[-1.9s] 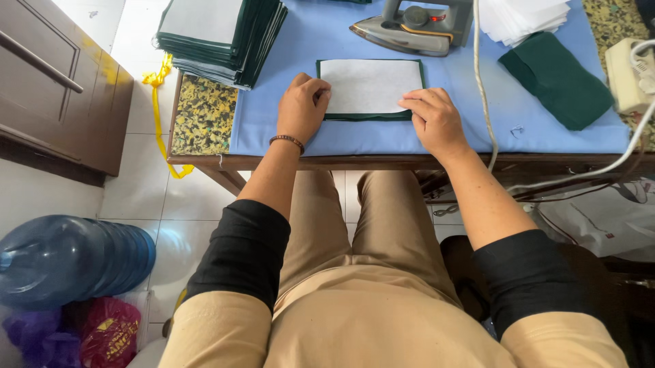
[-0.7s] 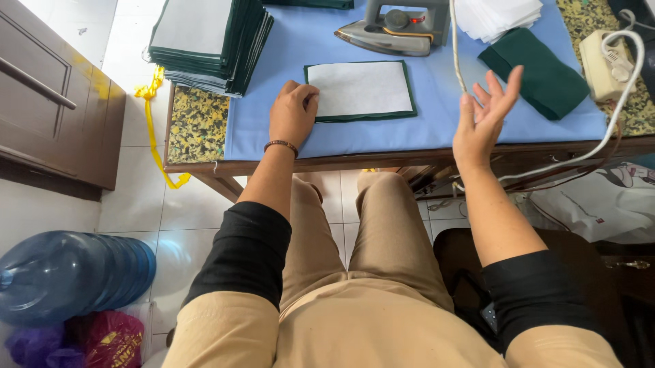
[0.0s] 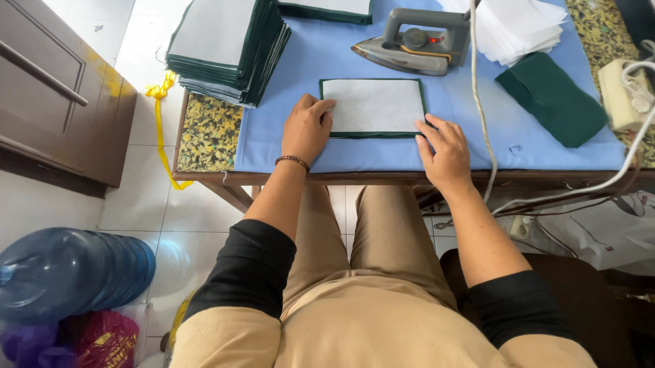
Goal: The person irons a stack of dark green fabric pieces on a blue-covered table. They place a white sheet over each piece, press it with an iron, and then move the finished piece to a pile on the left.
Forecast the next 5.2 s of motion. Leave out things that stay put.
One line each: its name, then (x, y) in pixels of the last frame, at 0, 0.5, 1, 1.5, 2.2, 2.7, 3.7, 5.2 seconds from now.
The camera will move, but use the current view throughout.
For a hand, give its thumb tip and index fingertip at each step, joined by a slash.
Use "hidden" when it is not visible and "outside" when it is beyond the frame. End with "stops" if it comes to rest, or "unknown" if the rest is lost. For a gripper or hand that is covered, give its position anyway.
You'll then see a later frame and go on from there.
gray electric iron: (413, 46) (413, 46) (413, 46) (413, 46) (413, 46) (413, 46) (412, 51) (399, 90)
right hand: (419, 137)/(417, 123) (418, 138)/(418, 124) (420, 138)/(418, 123) (419, 138)/(419, 123) (420, 138)/(419, 123) (421, 138)/(420, 121) (394, 22)/(424, 24) (363, 68)/(393, 68)

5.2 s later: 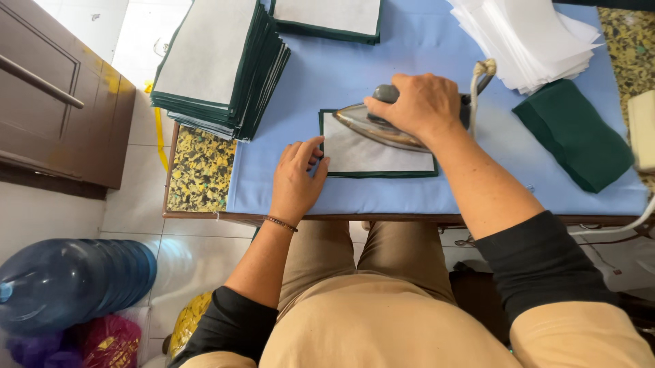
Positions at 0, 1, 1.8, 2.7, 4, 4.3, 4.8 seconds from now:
gray electric iron: (404, 123) (368, 150) (372, 152) (371, 155) (369, 120) (406, 118) (416, 135)
left hand: (325, 161)/(321, 141) (186, 146)/(169, 137) (189, 146)/(176, 138) (188, 147)/(175, 139) (330, 185)/(331, 167) stops
right hand: (366, 104)/(398, 101) (327, 138)/(372, 134) (330, 137)/(368, 131) (330, 149)/(373, 137) (334, 117)/(368, 106) (370, 110)/(409, 101) (385, 141)/(421, 122)

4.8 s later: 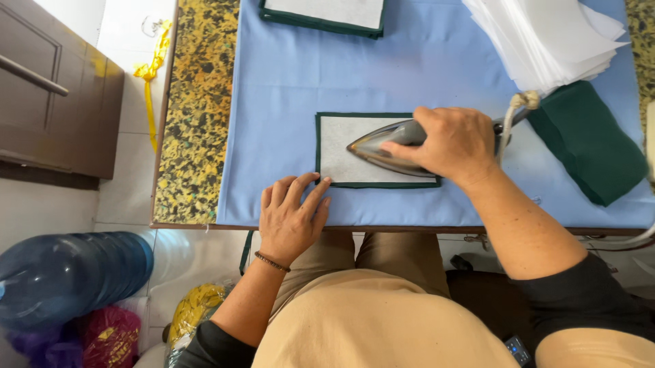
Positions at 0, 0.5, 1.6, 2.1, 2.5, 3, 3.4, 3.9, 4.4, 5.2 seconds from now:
gray electric iron: (420, 146) (387, 162) (388, 161) (353, 132) (358, 123) (404, 117) (416, 122) (422, 166) (375, 159) (431, 153)
green fabric pieces with white backing: (358, 153) (358, 153) (358, 153) (358, 153) (358, 153) (358, 153) (358, 153) (358, 153) (358, 153) (367, 134)
left hand: (325, 197)/(329, 180) (318, 206)/(311, 198) (315, 207)/(315, 204) (321, 198)/(325, 186) (323, 196)/(327, 180) (323, 196)/(329, 181) (325, 196)/(331, 183) (318, 205)/(312, 193) (318, 210)/(312, 202) (320, 147)/(305, 141)
right hand: (386, 152)/(425, 132) (349, 174)/(384, 159) (350, 172)/(385, 159) (315, 134)/(352, 120) (316, 120)/(353, 109) (364, 112)/(407, 100) (378, 120)/(421, 106) (383, 172)/(425, 159) (336, 164)/(372, 147) (385, 145)/(428, 137)

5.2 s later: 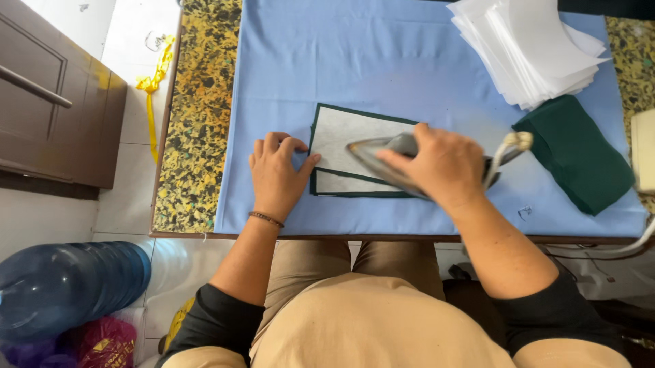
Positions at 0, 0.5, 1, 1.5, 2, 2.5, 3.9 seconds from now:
gray electric iron: (422, 164) (490, 144) stops
green fabric pieces with white backing: (358, 146) (375, 149) (375, 156) (380, 159) (376, 139) outside (306, 22)
left hand: (316, 158)/(301, 152) (318, 153)/(305, 160) (319, 176)/(310, 180) (339, 152)/(323, 136) (326, 126)/(329, 115) outside (457, 211)/(467, 199)
right hand: (377, 156)/(419, 148) (396, 185)/(403, 178) (411, 184)/(415, 191) (439, 192)/(439, 193) (443, 195)/(444, 194) (446, 194)/(447, 193) (568, 160)/(562, 163)

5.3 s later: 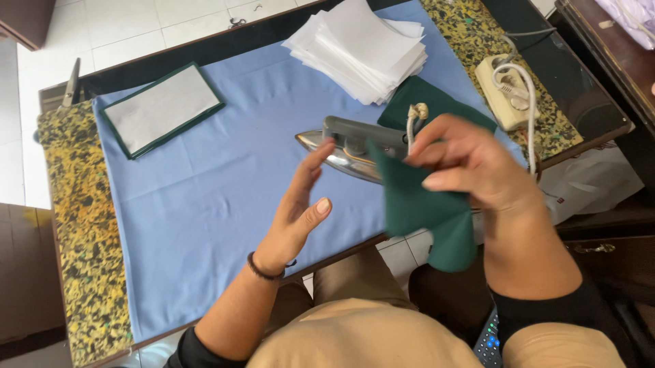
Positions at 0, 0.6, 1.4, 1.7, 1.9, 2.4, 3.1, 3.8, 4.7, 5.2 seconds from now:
dark green fabric piece: (430, 204) (280, 248) (265, 227) stops
white interfacing sheet: hidden hidden hidden (346, 39) (367, 38) (251, 107) (266, 225) (256, 229) stops
left hand: (328, 201)/(331, 150) (214, 241)/(218, 243) (226, 254)/(217, 237) (223, 258)/(217, 245) (222, 262)/(220, 254) (217, 240)/(182, 205) (230, 243)/(220, 231) (225, 250)/(219, 240) (225, 249)/(221, 240) (220, 220)/(210, 211)
right hand: (427, 182)/(415, 154) (317, 226)/(312, 208) (303, 211)/(296, 203) (389, 62)/(387, 55) (414, 70)/(386, 50) (335, 119)/(303, 121) (303, 199)/(301, 191) (304, 206)/(302, 197) (309, 212)/(303, 198) (317, 186)/(316, 178)

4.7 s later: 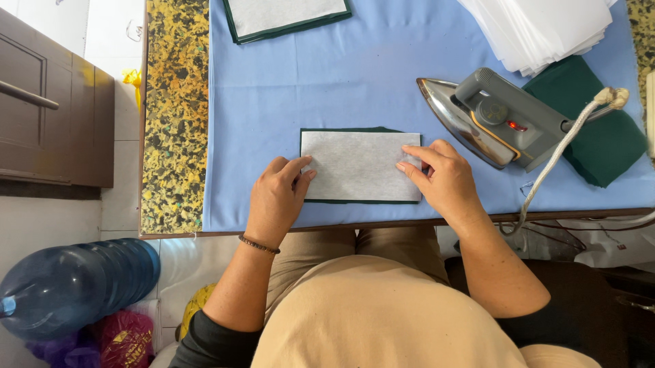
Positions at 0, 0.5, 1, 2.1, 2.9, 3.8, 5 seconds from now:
gray electric iron: (490, 119) (490, 119) (490, 119) (410, 133) (336, 159) (365, 181) (393, 130)
dark green fabric piece: (359, 166) (361, 165) (360, 162) (341, 168) stops
white interfacing sheet: (361, 166) (363, 165) (360, 161) (335, 181) stops
left hand: (311, 173)/(308, 162) (310, 141)/(305, 128) (303, 143)/(298, 138) (303, 195)/(306, 180) (233, 195)/(223, 178) (212, 162)/(204, 155) (325, 172)/(310, 140)
right hand: (403, 166)/(403, 149) (416, 142)/(417, 133) (412, 132)/(420, 131) (369, 133)/(411, 117) (296, 173)/(332, 152) (337, 205)/(368, 184) (351, 128)/(394, 118)

